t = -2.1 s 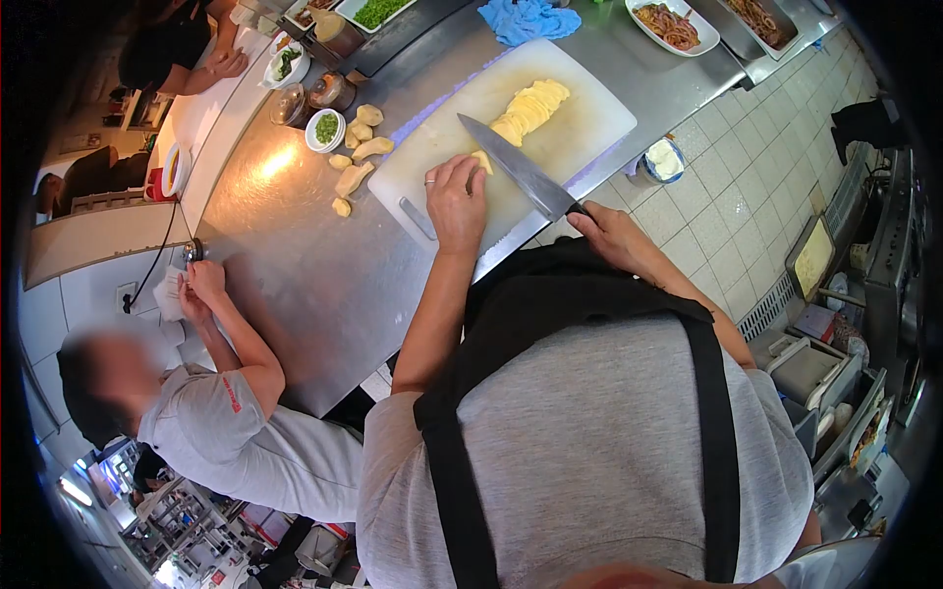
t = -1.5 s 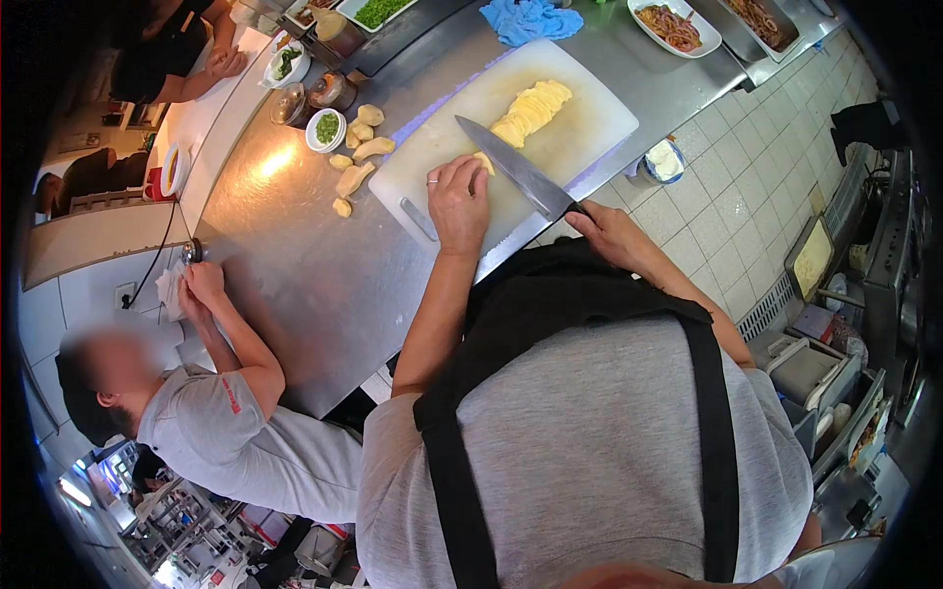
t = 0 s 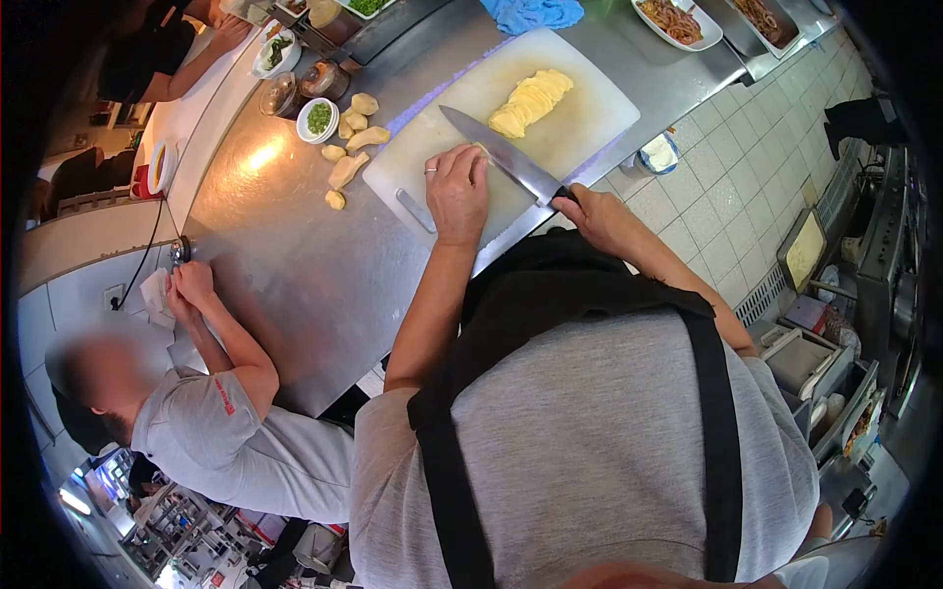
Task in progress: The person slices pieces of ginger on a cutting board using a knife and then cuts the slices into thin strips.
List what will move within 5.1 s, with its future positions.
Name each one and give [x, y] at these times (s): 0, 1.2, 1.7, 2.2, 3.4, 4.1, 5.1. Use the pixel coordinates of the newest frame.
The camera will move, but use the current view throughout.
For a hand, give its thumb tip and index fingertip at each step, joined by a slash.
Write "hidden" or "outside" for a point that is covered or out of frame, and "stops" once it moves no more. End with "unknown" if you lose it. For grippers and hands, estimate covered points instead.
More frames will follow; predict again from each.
chef's knife with black handle: [519, 165] [563, 203] [551, 177] [540, 172] [529, 166] [533, 177] [560, 209]
left hand: [484, 161]/[479, 152] [499, 116]/[498, 111] [464, 132]/[457, 126] [482, 160]/[477, 151] [483, 159]/[480, 151] [483, 160]/[480, 151] [486, 134]/[482, 130]
right hand: [557, 202]/[574, 207] [607, 237]/[625, 244] [604, 226]/[620, 235] [584, 215]/[600, 222] [571, 202]/[582, 204] [574, 211]/[586, 221] [606, 244]/[620, 249]

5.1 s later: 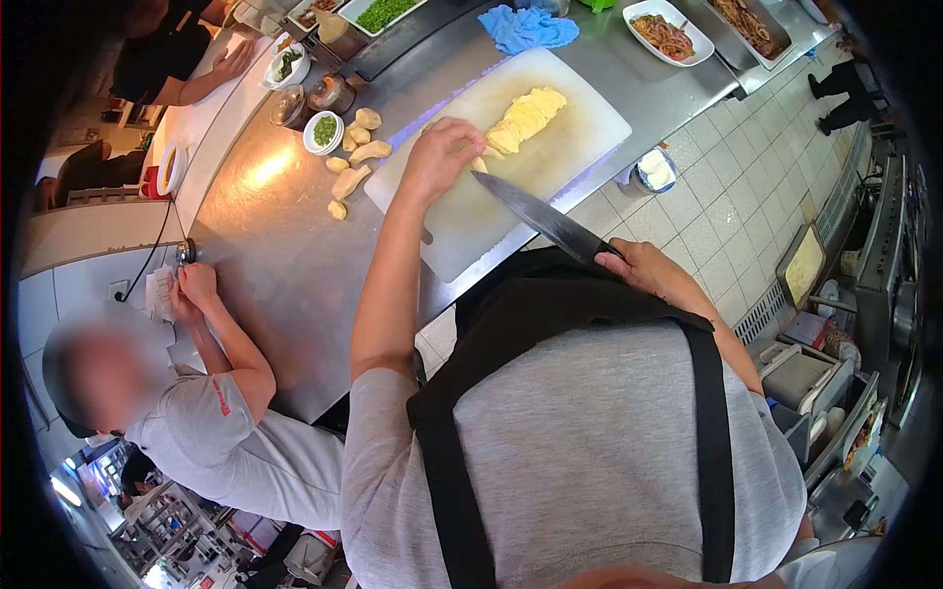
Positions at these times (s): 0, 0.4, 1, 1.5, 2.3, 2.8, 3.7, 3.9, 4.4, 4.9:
chef's knife with black handle: [553, 222] [553, 223] [538, 189] [534, 189] [534, 196] [554, 217] [565, 205] [619, 160] [615, 147] [597, 108]
small peeled ginger piece: [479, 166] [479, 166] [479, 166] [480, 165] [479, 166] [474, 167] [488, 167] [485, 167] [455, 153] [426, 140]
row of overlapping ginger slices: [526, 118] [526, 118] [526, 118] [526, 118] [526, 118] [526, 118] [526, 118] [526, 118] [526, 118] [548, 108]
left hand: [482, 150]/[478, 145] [492, 129]/[486, 123] [478, 172]/[475, 165] [478, 172]/[477, 167] [478, 173]/[477, 168] [468, 168]/[463, 154] [475, 131]/[470, 118] [484, 172]/[482, 160] [491, 118]/[492, 105] [550, 110]/[553, 97]
right hand: [596, 256]/[611, 262] [596, 256]/[611, 261] [580, 227]/[591, 233] [577, 224]/[589, 230] [576, 228]/[589, 239] [600, 247]/[611, 255] [616, 244]/[629, 250] [645, 210]/[648, 232] [647, 197]/[654, 192] [633, 151]/[647, 145]

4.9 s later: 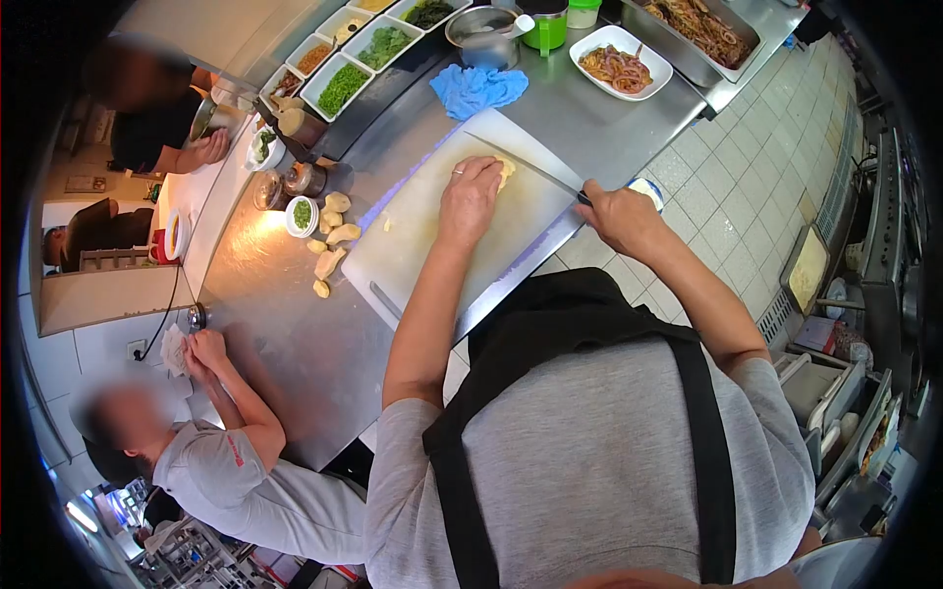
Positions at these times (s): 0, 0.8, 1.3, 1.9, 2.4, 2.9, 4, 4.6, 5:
chef's knife with black handle: [542, 172] [517, 160] [528, 165] [523, 164] [518, 165] [519, 166] [511, 166] stops
right hand: [582, 212]/[598, 201] [560, 193]/[579, 183] [563, 195]/[583, 185] [560, 194]/[579, 183] [558, 200]/[575, 189] [558, 196]/[576, 186] [554, 200]/[574, 190] [555, 199]/[569, 187] [556, 191]/[557, 183]

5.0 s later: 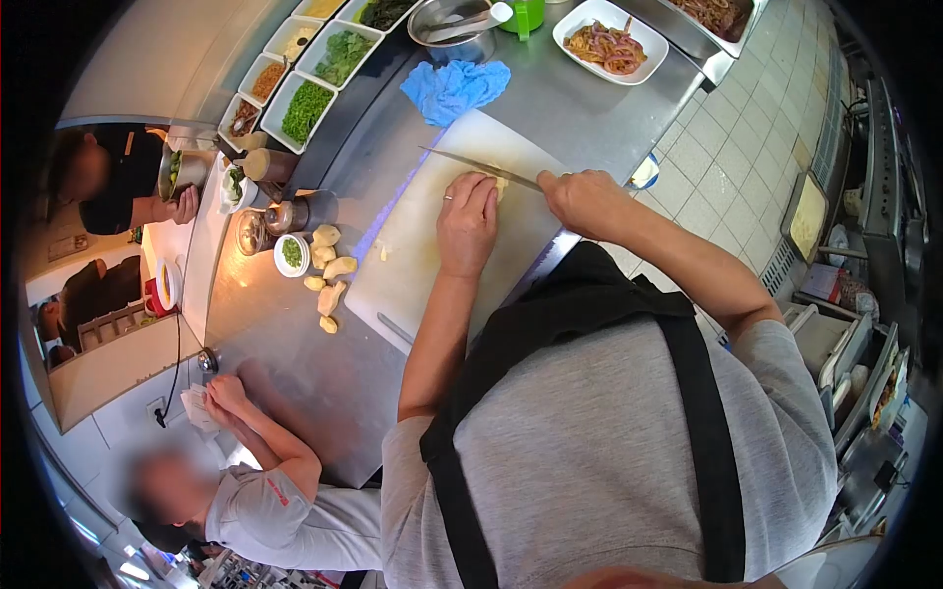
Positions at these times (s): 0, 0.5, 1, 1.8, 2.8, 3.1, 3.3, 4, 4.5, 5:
chef's knife with black handle: [501, 172] [502, 175] [503, 176] [502, 178] [483, 171] [500, 179] [482, 171] [493, 177] [481, 173] [479, 173]

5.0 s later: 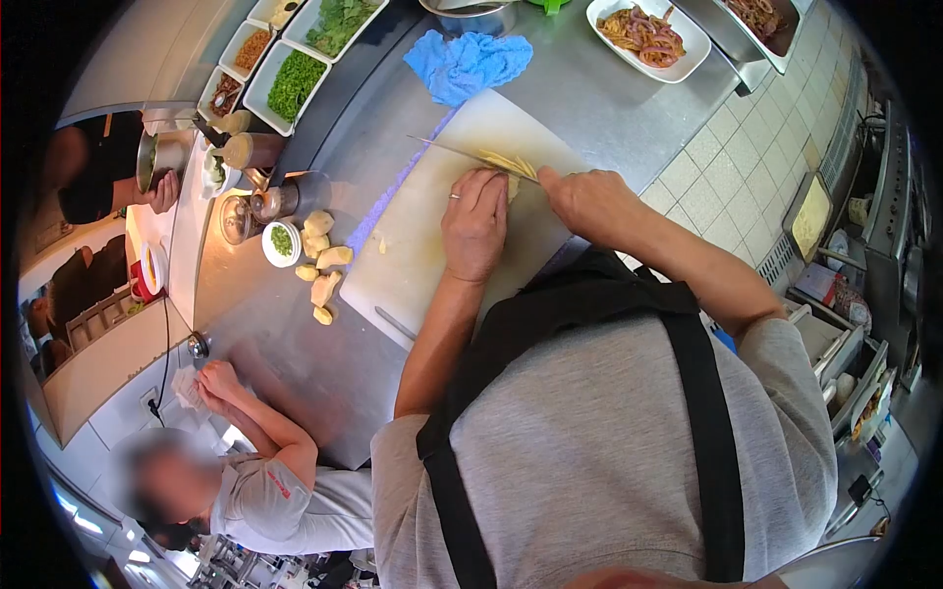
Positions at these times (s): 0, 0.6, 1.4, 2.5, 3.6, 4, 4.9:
chef's knife with black handle: [494, 165] [509, 174] [491, 166] [491, 167] [492, 167] [508, 175] [508, 178]
left hand: [503, 188]/[503, 178] [502, 187]/[501, 178] [503, 188]/[501, 179] [486, 194]/[483, 184] [502, 201]/[503, 188] stops

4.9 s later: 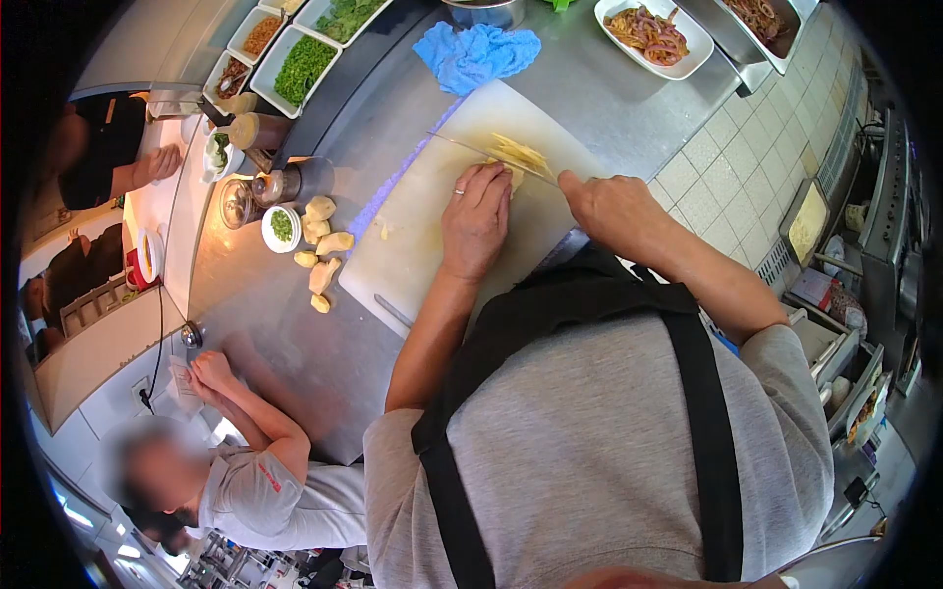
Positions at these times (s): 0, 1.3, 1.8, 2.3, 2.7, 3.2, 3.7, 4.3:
chef's knife with black handle: [514, 165] [496, 156] [496, 156] [493, 156] [499, 162] [503, 165] [500, 164] [493, 161]
right hand: [579, 199]/[576, 189] [563, 190]/[560, 182] [563, 191]/[562, 183] [561, 189]/[560, 182] [565, 196]/[563, 189] [565, 197]/[562, 189] [564, 198]/[562, 190] [557, 192]/[557, 186]

